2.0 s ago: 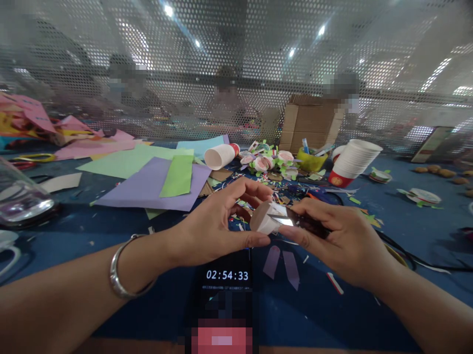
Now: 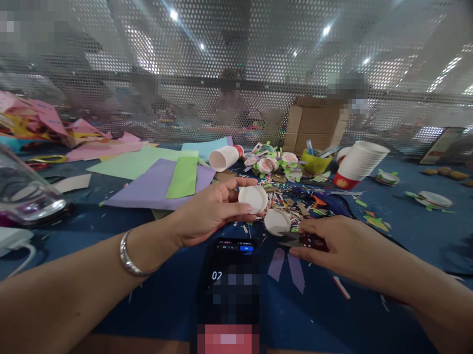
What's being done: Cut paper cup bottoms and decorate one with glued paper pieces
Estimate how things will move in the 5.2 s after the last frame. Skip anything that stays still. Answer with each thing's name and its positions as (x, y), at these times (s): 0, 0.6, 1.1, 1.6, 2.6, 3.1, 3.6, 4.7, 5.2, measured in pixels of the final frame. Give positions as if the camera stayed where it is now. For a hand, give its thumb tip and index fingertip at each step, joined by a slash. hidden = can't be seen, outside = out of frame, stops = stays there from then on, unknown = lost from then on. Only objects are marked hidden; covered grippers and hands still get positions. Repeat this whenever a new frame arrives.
white paper cup bottom: (253, 200) (248, 194) (237, 194) (239, 198) hidden hidden hidden hidden hidden
white paper cup bottom: (277, 222) (277, 222) (277, 222) (272, 223) (254, 193) hidden hidden hidden hidden
red-handled scissors: (309, 242) (303, 255) (336, 255) stops
blue hot glue gun: (334, 203) (334, 203) (334, 203) (334, 203) (334, 203) (334, 203) (334, 203) (334, 203) (322, 198)
left hand: (257, 207)/(258, 184) (252, 202)/(251, 180) (245, 205)/(238, 187) (247, 205)/(239, 191) (248, 195)/(245, 192) (257, 217)/(258, 203) (259, 219)/(249, 212) (261, 201)/(256, 200) (256, 200)/(251, 197)
right hand: (292, 246)/(305, 247) (295, 240)/(314, 257) (298, 237)/(313, 252) (285, 235)/(284, 239) (285, 237)/(289, 238) (289, 249)/(294, 246) (293, 252)/(295, 251) (290, 237)/(283, 243) (325, 203)/(332, 202)

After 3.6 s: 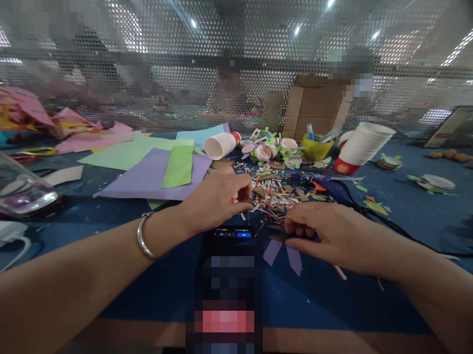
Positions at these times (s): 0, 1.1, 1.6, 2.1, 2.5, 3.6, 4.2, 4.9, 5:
blue hot glue gun: (330, 187) (330, 187) (320, 184) (336, 170) (360, 144) (324, 179) stops
left hand: (255, 207)/(245, 200) (256, 188)/(251, 187) (251, 187)/(246, 184) (247, 190)/(243, 180) (247, 190)/(250, 183) (255, 202)/(251, 180) (256, 202)/(253, 181) stops
right hand: (289, 238)/(292, 237) (286, 223)/(279, 230) (324, 189)/(331, 187) (330, 180)/(336, 180) (344, 155)/(350, 165) (306, 199)/(303, 199) (307, 197)/(302, 200) (312, 195)/(315, 207) (312, 195)/(316, 208)

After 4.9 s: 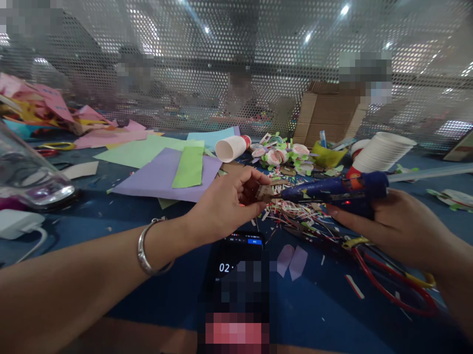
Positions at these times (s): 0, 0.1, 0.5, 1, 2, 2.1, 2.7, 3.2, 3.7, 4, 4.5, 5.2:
blue hot glue gun: (348, 190) (348, 190) (347, 191) (347, 186) (331, 190) (330, 188) (330, 193) stops
right hand: (333, 204)/(334, 218) (333, 204)/(334, 218) (337, 204)/(347, 226) (331, 203)/(335, 210) (338, 184)/(353, 200) (339, 184)/(349, 192) (284, 264)/(285, 247) (285, 265)/(288, 251) (285, 264)/(289, 251) (285, 264)/(288, 251) (296, 265)/(294, 257) (286, 261)/(290, 255)

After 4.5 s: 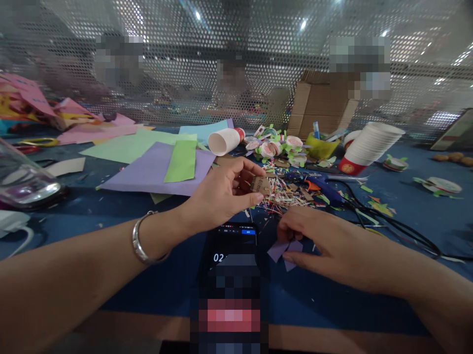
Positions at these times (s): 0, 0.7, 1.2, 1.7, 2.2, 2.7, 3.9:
small brown cardboard piece: (261, 186) (260, 185) (260, 187) (263, 196) (264, 201) (263, 200) (268, 202)
pointed purple paper piece: (278, 249) (279, 249) (280, 249) (276, 208) stops
left hand: (265, 199)/(262, 177) (264, 197)/(261, 177) (264, 199)/(262, 181) (268, 209)/(265, 187) (272, 217)/(271, 195) (272, 210)/(268, 196) (276, 215)/(269, 190)
right hand: (287, 252)/(285, 245) (277, 248)/(282, 244) (279, 247)/(283, 246) (280, 209)/(289, 215) (274, 210)/(287, 215) (273, 211)/(287, 217) (277, 205)/(283, 217)

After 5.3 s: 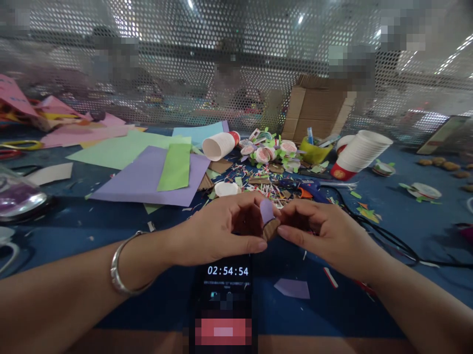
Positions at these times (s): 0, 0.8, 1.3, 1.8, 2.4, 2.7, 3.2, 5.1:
small brown cardboard piece: (271, 229) (255, 205) (242, 188) (242, 184) (247, 189) (247, 186) (247, 188) (248, 190)
blue hot glue gun: (313, 191) (313, 191) (312, 189) (338, 167) (354, 165) (341, 168) (325, 183) (319, 190)
pointed purple paper piece: (267, 210) (242, 192) (227, 180) (225, 179) (229, 182) stops
left hand: (275, 249)/(275, 226) (263, 220)/(260, 194) (252, 200)/(245, 180) (251, 197)/(243, 177) (255, 202)/(249, 181) (255, 200)/(249, 177) (255, 201)/(251, 178) (255, 204)/(253, 182)
right hand: (278, 227)/(278, 232) (333, 167)/(332, 178) (309, 198)/(316, 195) (337, 168)/(341, 175) (359, 170)/(338, 174) (327, 189)/(328, 200) (306, 206)/(293, 200) (302, 205)/(298, 213)

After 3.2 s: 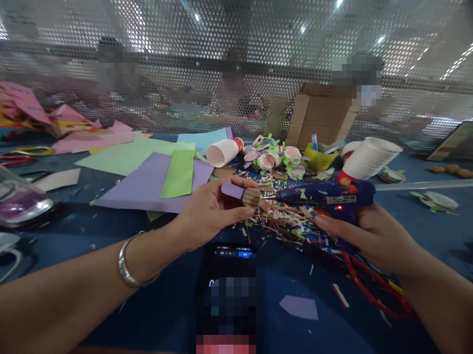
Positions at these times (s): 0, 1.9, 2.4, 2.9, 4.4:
blue hot glue gun: (336, 198) (329, 204) (342, 187) (332, 190) (308, 193)
right hand: (314, 218)/(299, 211) (310, 217)/(305, 224) (319, 198)/(344, 221) (320, 192)/(339, 213) (304, 299)/(297, 298)

